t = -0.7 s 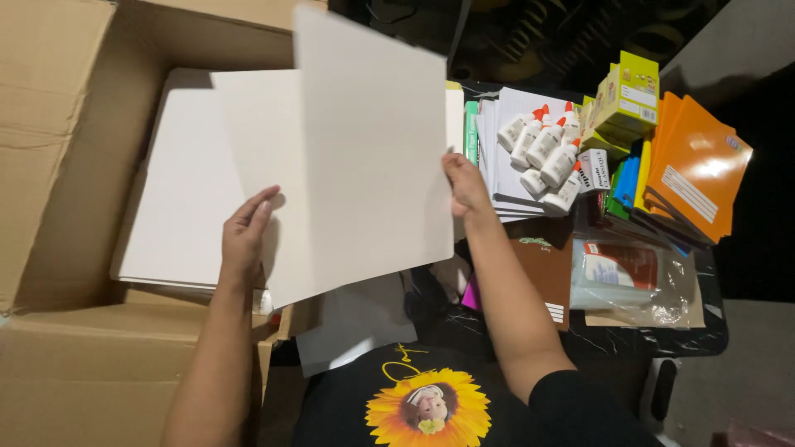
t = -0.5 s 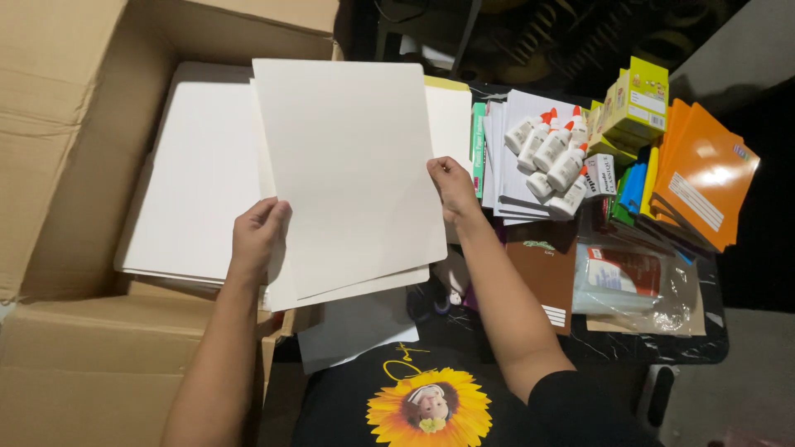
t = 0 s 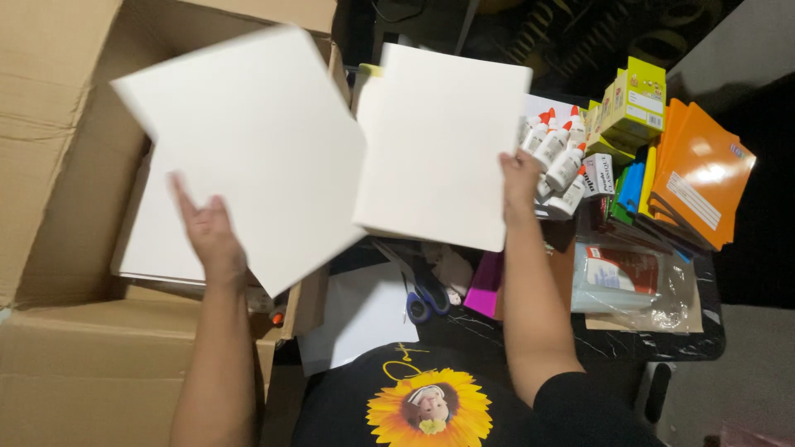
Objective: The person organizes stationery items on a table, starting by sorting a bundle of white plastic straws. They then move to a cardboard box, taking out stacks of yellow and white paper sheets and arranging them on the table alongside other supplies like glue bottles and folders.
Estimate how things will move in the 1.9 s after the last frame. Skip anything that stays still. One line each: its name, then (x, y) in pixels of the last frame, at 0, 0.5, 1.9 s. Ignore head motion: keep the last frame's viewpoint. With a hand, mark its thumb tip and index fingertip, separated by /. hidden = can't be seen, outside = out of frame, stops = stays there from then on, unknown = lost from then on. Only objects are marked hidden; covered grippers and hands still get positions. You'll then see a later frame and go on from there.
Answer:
white paper folder: (441, 147) (415, 159) (413, 140)
white paper folder: (248, 151) (259, 142) (288, 152)
left hand: (222, 197)/(187, 179) (193, 198)/(200, 178) (216, 197)/(211, 180)
right hand: (499, 155)/(499, 147) (472, 154)/(481, 154) (424, 177)/(407, 165)

